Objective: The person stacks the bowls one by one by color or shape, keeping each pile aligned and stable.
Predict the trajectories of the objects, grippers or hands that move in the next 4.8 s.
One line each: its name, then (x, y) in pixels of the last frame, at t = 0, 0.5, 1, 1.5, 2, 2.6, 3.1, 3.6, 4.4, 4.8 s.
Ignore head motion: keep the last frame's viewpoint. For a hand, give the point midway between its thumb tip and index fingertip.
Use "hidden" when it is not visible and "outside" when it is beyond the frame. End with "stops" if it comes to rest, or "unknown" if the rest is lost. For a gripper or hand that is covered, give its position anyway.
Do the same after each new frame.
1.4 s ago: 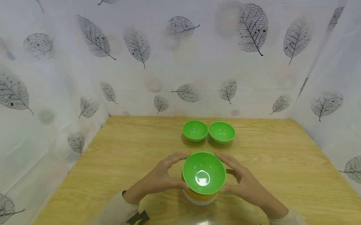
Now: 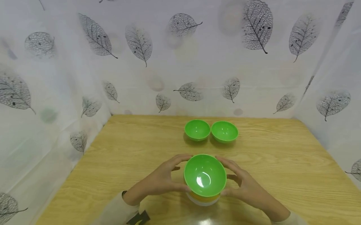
green plastic bowl: (197, 130) (197, 130) (197, 130) (197, 130) (197, 130) (197, 131) (196, 131) (196, 129) (200, 122) (202, 119)
left hand: (193, 174) (189, 162) (178, 126) (185, 105) (185, 117) (188, 120) (188, 122) (188, 119) (189, 114) (188, 111)
right hand: (219, 175) (224, 165) (242, 130) (222, 113) (214, 128) (210, 131) (209, 131) (208, 129) (209, 127) (211, 125)

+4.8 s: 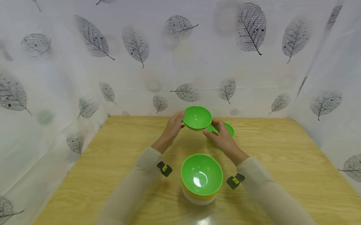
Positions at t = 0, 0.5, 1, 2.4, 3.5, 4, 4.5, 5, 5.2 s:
green plastic bowl: (197, 118) (203, 118) (204, 121) (206, 150) (202, 173) stops
left hand: (185, 112) (187, 113) (189, 120) (192, 147) (191, 171) stops
right hand: (207, 125) (215, 121) (218, 124) (221, 151) (216, 172) stops

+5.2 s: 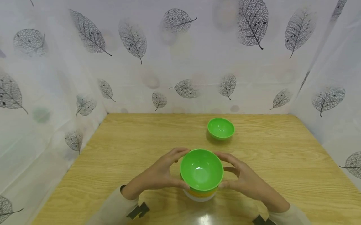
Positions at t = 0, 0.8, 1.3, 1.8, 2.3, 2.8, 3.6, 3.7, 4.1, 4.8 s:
green plastic bowl: (221, 128) (221, 128) (221, 128) (221, 128) (221, 128) (221, 128) (220, 129) (220, 129) (219, 128) (214, 120)
left hand: (190, 169) (188, 155) (188, 106) (191, 84) (196, 101) (202, 111) (209, 119) (209, 120) (208, 119) (205, 108)
right hand: (215, 169) (230, 150) (242, 132) (252, 113) (246, 120) (242, 126) (237, 129) (237, 129) (232, 128) (226, 122)

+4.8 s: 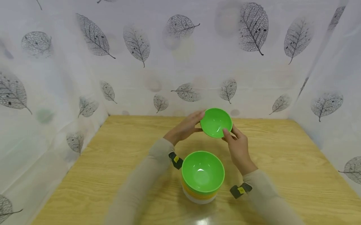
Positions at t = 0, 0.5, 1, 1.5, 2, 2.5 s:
green plastic bowl: (216, 123) (216, 119) (219, 125) (218, 140) (210, 155) hidden
left hand: (206, 112) (206, 113) (203, 122) (203, 139) (197, 152) unknown
right hand: (227, 125) (224, 124) (230, 129) (231, 140) (223, 154) unknown

